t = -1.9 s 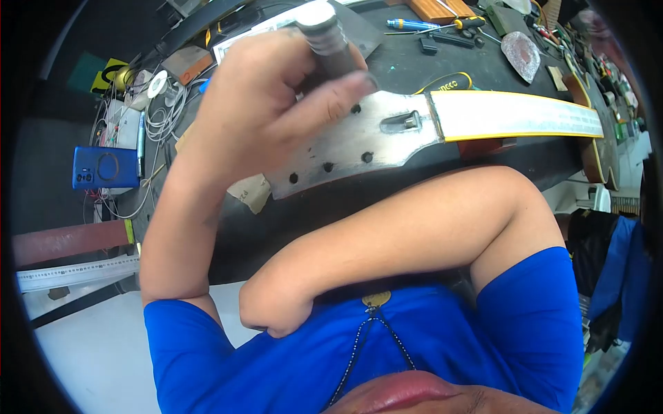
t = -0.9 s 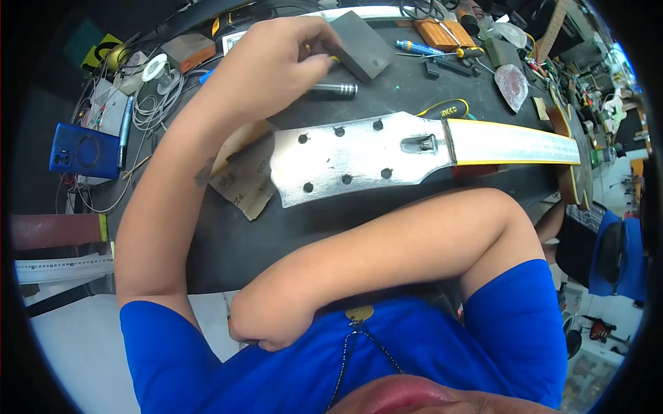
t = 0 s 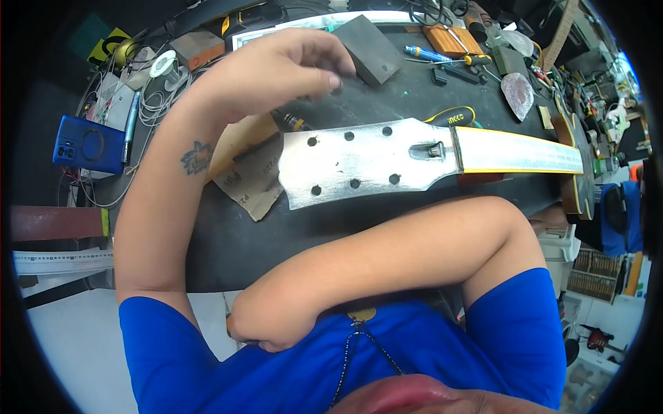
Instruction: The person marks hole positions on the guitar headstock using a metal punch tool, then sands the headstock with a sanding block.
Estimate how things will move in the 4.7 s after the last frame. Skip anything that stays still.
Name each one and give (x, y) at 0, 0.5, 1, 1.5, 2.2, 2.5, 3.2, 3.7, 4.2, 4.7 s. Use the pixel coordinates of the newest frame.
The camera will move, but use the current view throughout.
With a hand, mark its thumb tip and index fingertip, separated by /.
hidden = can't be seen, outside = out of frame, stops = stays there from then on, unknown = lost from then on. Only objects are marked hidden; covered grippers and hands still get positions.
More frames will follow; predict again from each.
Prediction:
left hand: (346, 93)/(349, 79) (332, 141)/(337, 130) (311, 121)/(299, 115) (348, 195)/(342, 119) (377, 132)/(357, 84) (384, 110)/(378, 77) (405, 141)/(388, 87) (396, 174)/(397, 120) (394, 169)/(398, 118) (397, 165)/(398, 112)

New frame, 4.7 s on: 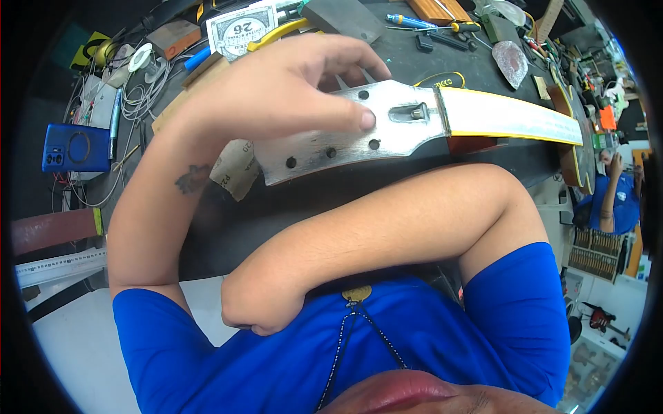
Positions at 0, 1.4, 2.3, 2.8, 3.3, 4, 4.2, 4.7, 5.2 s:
left hand: (376, 129)/(377, 76) (294, 168)/(346, 77) (301, 170)/(323, 66) (260, 43)/(288, 25) (270, 39)/(283, 31) (271, 37)/(284, 28) stops

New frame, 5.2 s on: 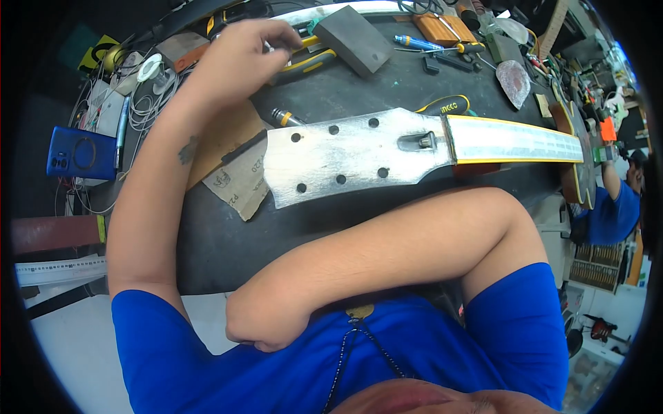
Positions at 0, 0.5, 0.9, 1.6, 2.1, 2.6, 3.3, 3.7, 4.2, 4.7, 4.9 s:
left hand: (284, 54)/(296, 46) (373, 182)/(365, 130) (391, 186)/(434, 136) (386, 207)/(442, 172) (393, 189)/(435, 124) (400, 189)/(418, 94) (315, 40)/(319, 34) (313, 73)/(309, 64) (310, 82)/(305, 72) stops

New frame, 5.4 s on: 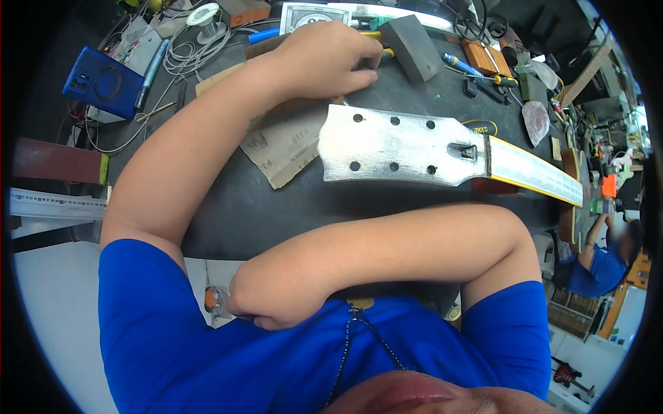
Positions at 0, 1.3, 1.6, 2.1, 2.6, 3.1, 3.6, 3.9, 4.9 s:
flat wooden sanding block with dark sandpaper: (224, 80) (221, 58) (179, 31) (196, 27) (207, 64) (217, 64) (214, 62) (212, 60) (212, 73)
left hand: (366, 75)/(360, 67) (242, 50)/(232, 18) outside (149, 15)/outside (154, 28)/outside (155, 25)/outside (143, 27)/outside (132, 34)/outside (131, 43)/(284, 12)
right hand: (265, 322)/(261, 308) (267, 326)/(257, 312) (258, 329)/(246, 318) unknown

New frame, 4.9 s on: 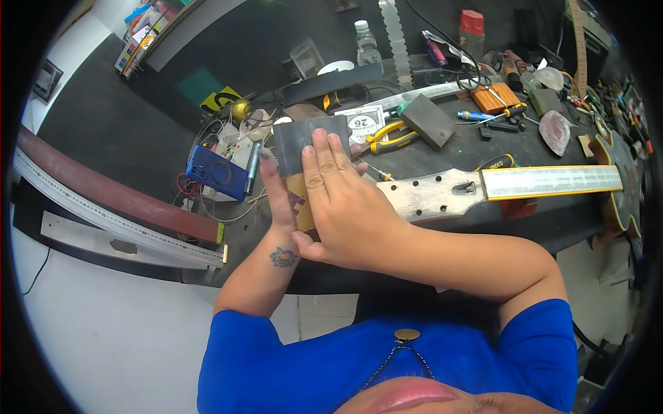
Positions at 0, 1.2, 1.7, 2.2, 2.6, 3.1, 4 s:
flat wooden sanding block with dark sandpaper: (302, 173) (304, 159) (313, 155) (289, 157) (363, 176) (434, 185) (462, 196)
left hand: (254, 157)/(333, 133) (254, 159)/(321, 128) (270, 165)/(322, 132) (247, 147)/(293, 124) (368, 213)/(367, 162) (432, 224)/(451, 181) (461, 224)/(475, 184)
right hand: (301, 232)/(314, 150) (297, 239)/(287, 161) (300, 237)/(293, 154) (309, 324)/(288, 303) (338, 320)/(332, 313) (345, 318)/(337, 310) (388, 355)/(380, 343)

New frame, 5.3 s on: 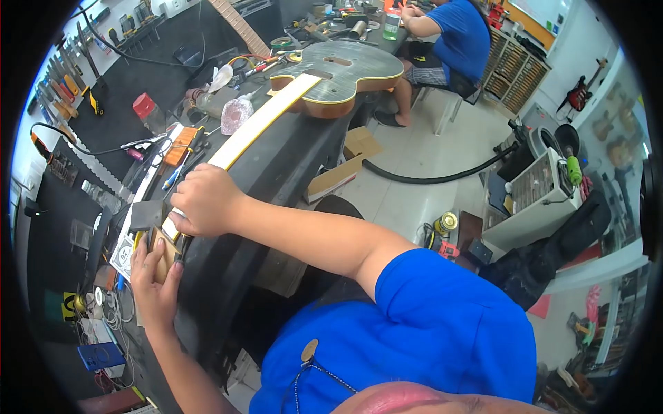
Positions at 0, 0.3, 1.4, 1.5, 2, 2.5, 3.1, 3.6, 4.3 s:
flat wooden sanding block with dark sandpaper: (164, 256) (162, 255) (154, 251) (162, 261) (159, 251) (149, 273) (154, 288) (151, 297) (145, 308)
left hand: (177, 268)/(161, 243) (176, 267)/(160, 242) (174, 258)/(156, 240) (183, 269)/(164, 249) (180, 259)/(160, 241) (170, 280)/(151, 263) (175, 302)/(154, 282) (168, 304)/(148, 283) (166, 314)/(146, 296)

